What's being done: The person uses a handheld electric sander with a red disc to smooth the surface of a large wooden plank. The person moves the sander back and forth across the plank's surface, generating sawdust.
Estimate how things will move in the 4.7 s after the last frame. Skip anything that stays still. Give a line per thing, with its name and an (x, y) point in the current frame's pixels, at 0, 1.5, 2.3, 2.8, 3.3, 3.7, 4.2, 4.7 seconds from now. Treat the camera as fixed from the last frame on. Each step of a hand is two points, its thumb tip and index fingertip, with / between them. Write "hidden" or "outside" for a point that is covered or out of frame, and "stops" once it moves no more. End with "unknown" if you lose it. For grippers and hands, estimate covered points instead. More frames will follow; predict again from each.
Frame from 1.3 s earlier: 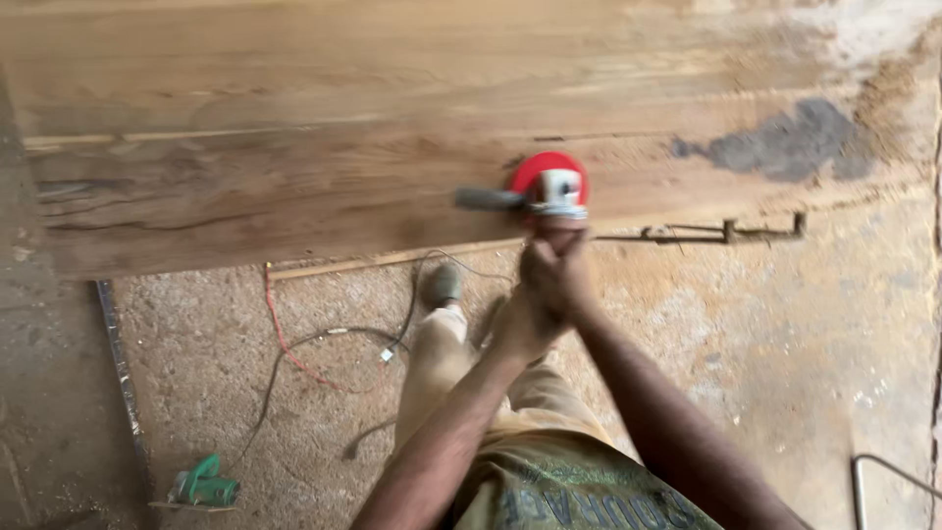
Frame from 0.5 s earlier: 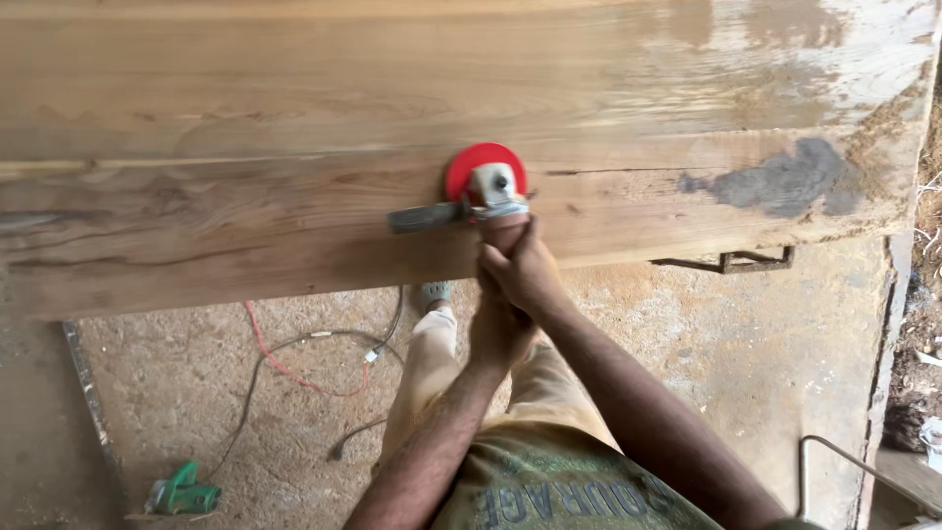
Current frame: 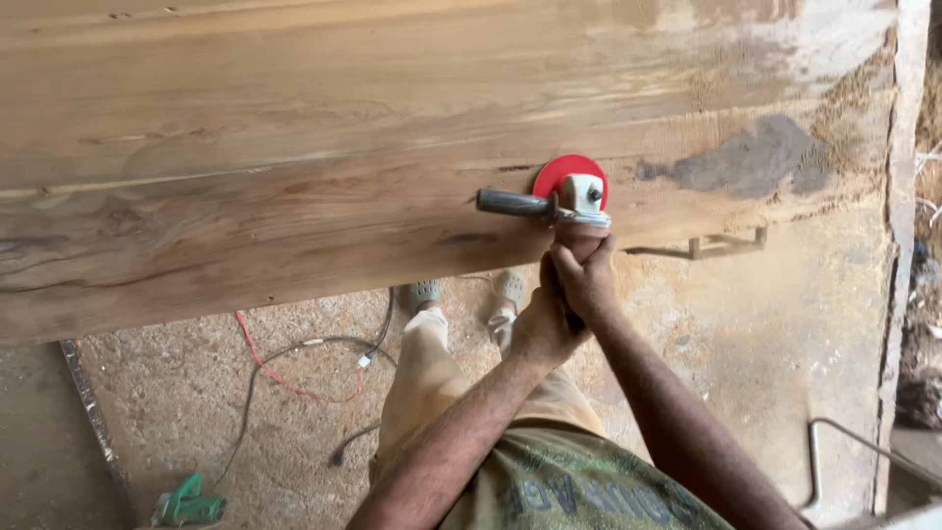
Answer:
electric sander with red disc: (578, 211) (643, 165) (466, 183) (631, 149) (592, 189) (335, 253) (515, 206) (588, 178)
left hand: (594, 311)/(544, 258) (656, 272)/(610, 227) (532, 273)/(497, 235) (669, 247)/(612, 197) (615, 299)/(575, 260) (438, 302)/(388, 283) (584, 289)/(518, 255) (644, 272)/(596, 241)
right hand: (556, 251)/(593, 235) (614, 202)/(653, 186) (464, 236)/(497, 192) (614, 191)/(652, 170) (573, 236)/(611, 195) (361, 300)/(388, 247) (511, 257)/(547, 213) (582, 231)/(618, 198)

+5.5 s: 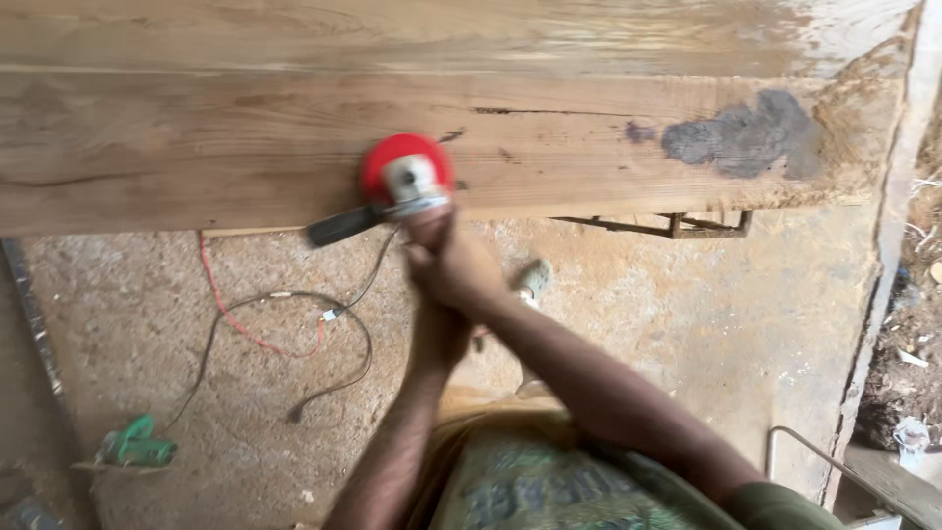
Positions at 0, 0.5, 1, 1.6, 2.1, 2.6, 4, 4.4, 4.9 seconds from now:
electric sander with red disc: (415, 194) (557, 188) (683, 212) (440, 230) (633, 219) (800, 216) (815, 245) (699, 222) (757, 237)
left hand: (482, 282)/(451, 244) (585, 292)/(540, 241) (667, 312)/(634, 270) (503, 309)/(472, 276) (671, 318)/(636, 273) (780, 315)/(745, 258) (795, 349)/(765, 287) (735, 326)/(710, 276) (764, 334)/(758, 280)
right hand: (419, 250)/(458, 213) (531, 235)/(580, 206) (646, 244)/(684, 235) (446, 282)/(479, 240) (617, 265)/(651, 241) (754, 242)/(792, 232) (771, 273)/(799, 271) (683, 267)/(719, 239) (729, 278)/(757, 264)

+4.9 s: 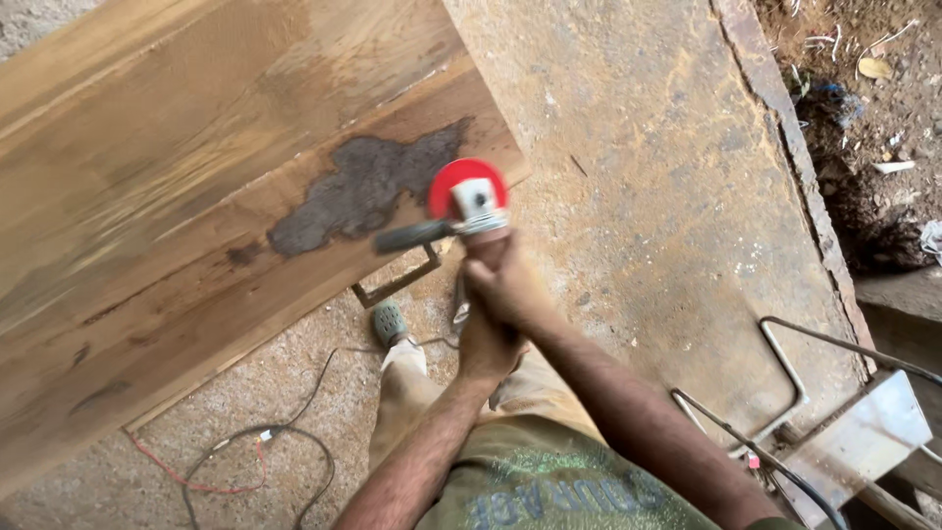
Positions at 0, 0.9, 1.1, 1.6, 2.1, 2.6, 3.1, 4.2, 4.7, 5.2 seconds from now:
electric sander with red disc: (478, 213) (249, 307) (248, 283) (362, 185) (189, 280) (377, 157) (286, 214) (438, 127) (201, 281) (292, 240)
left hand: (527, 301)/(490, 256) (347, 343)/(315, 325) (354, 326)/(298, 315) (427, 285)/(356, 246) (304, 311)/(267, 298) (442, 256)/(395, 228) (377, 302)/(329, 279) (485, 236)/(415, 191) (314, 309)/(283, 295) (404, 296)/(329, 281)
right hand: (474, 263)/(509, 231) (270, 352)/(294, 292) (275, 328)/(301, 266) (370, 238)/(407, 195) (227, 326)/(252, 260) (393, 213)/(430, 173) (300, 271)/(328, 227) (433, 180)/(474, 147) (234, 324)/(253, 268) (307, 292)/(328, 227)

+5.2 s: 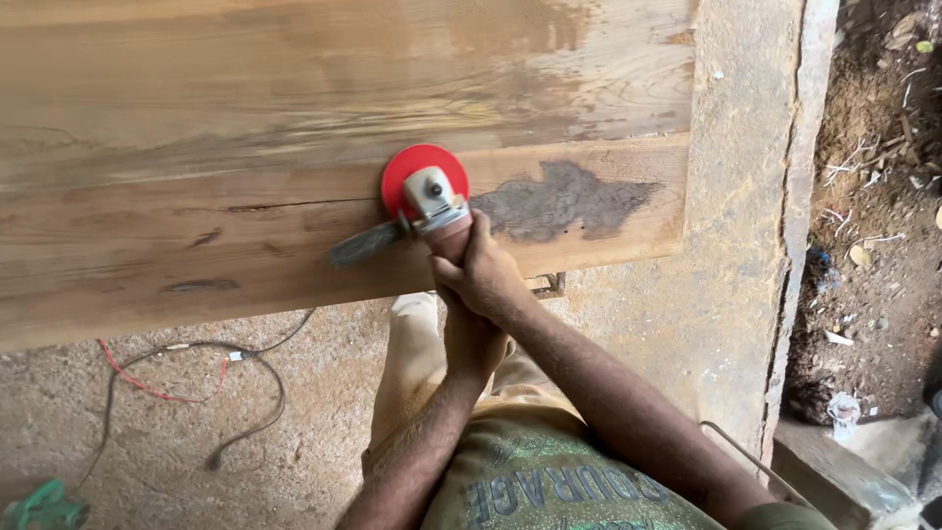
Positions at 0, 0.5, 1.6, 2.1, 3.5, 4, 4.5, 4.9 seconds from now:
electric sander with red disc: (436, 208) (535, 199) (419, 202) (593, 193) (556, 189) (658, 186) (553, 175) (615, 191)
left hand: (509, 298)/(454, 258) (596, 302)/(543, 249) (496, 288)/(461, 253) (624, 298)/(567, 235) (585, 300)/(553, 256) (656, 294)/(619, 243) (600, 287)/(577, 252) (648, 293)/(620, 245)
right hand: (436, 261)/(472, 210) (523, 249)/(563, 211) (434, 257)/(468, 206) (568, 238)/(607, 218) (537, 240)/(570, 215) (624, 228)/(658, 209) (548, 229)/(580, 199) (596, 237)/(636, 210)

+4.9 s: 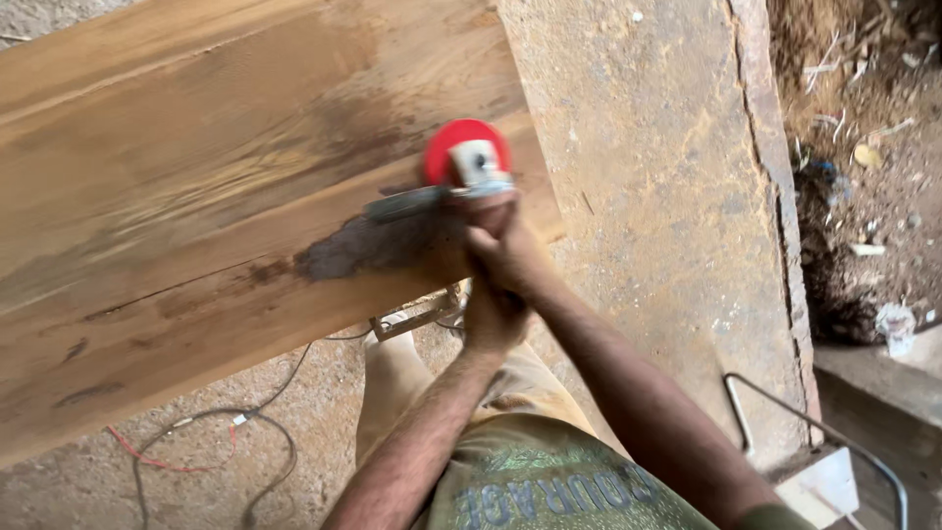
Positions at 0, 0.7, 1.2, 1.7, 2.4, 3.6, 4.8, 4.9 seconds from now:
electric sander with red disc: (478, 178) (474, 160) (405, 193) (494, 169) (521, 164) (530, 145) (587, 215) (563, 214)
left hand: (544, 273)/(504, 230) (528, 265)/(493, 225) (496, 281)/(453, 247) (533, 275)/(497, 239) (553, 271)/(509, 229) (569, 250)/(525, 199) (579, 319)/(549, 256) (563, 314)/(555, 261)
right hand: (475, 231)/(514, 188) (472, 214)/(508, 174) (417, 247)/(446, 196) (478, 221)/(518, 185) (501, 217)/(542, 183) (509, 191)/(550, 168) (555, 249)/(589, 244) (538, 247)/(569, 228)

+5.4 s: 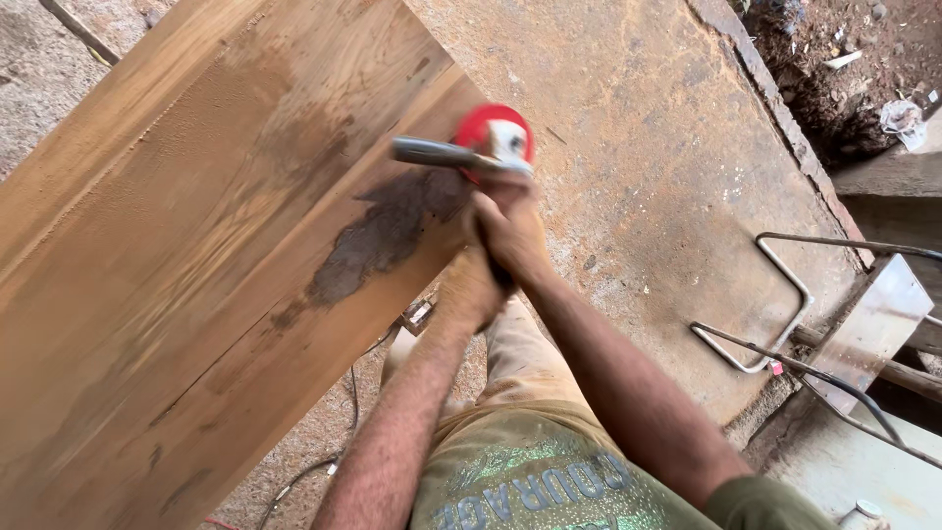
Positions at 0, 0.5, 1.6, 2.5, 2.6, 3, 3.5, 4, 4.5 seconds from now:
electric sander with red disc: (502, 159) (492, 165) (295, 248) (404, 139) (410, 156) (373, 137) (450, 194) (391, 262) (445, 234)
left hand: (518, 266)/(471, 217) (517, 274)/(477, 235) (421, 300)/(375, 284) (472, 235)/(427, 203) (479, 250)/(426, 216) (451, 240)/(403, 204) (495, 296)/(429, 245) (459, 340)/(431, 301) (501, 329)/(443, 291)
right hand: (478, 199)/(517, 184) (474, 214)/(512, 196) (327, 300)/(341, 236) (399, 198)/(436, 160) (412, 212)/(449, 176) (380, 198)/(422, 158) (439, 240)/(485, 211) (401, 310)/(432, 263) (443, 281)/(476, 239)

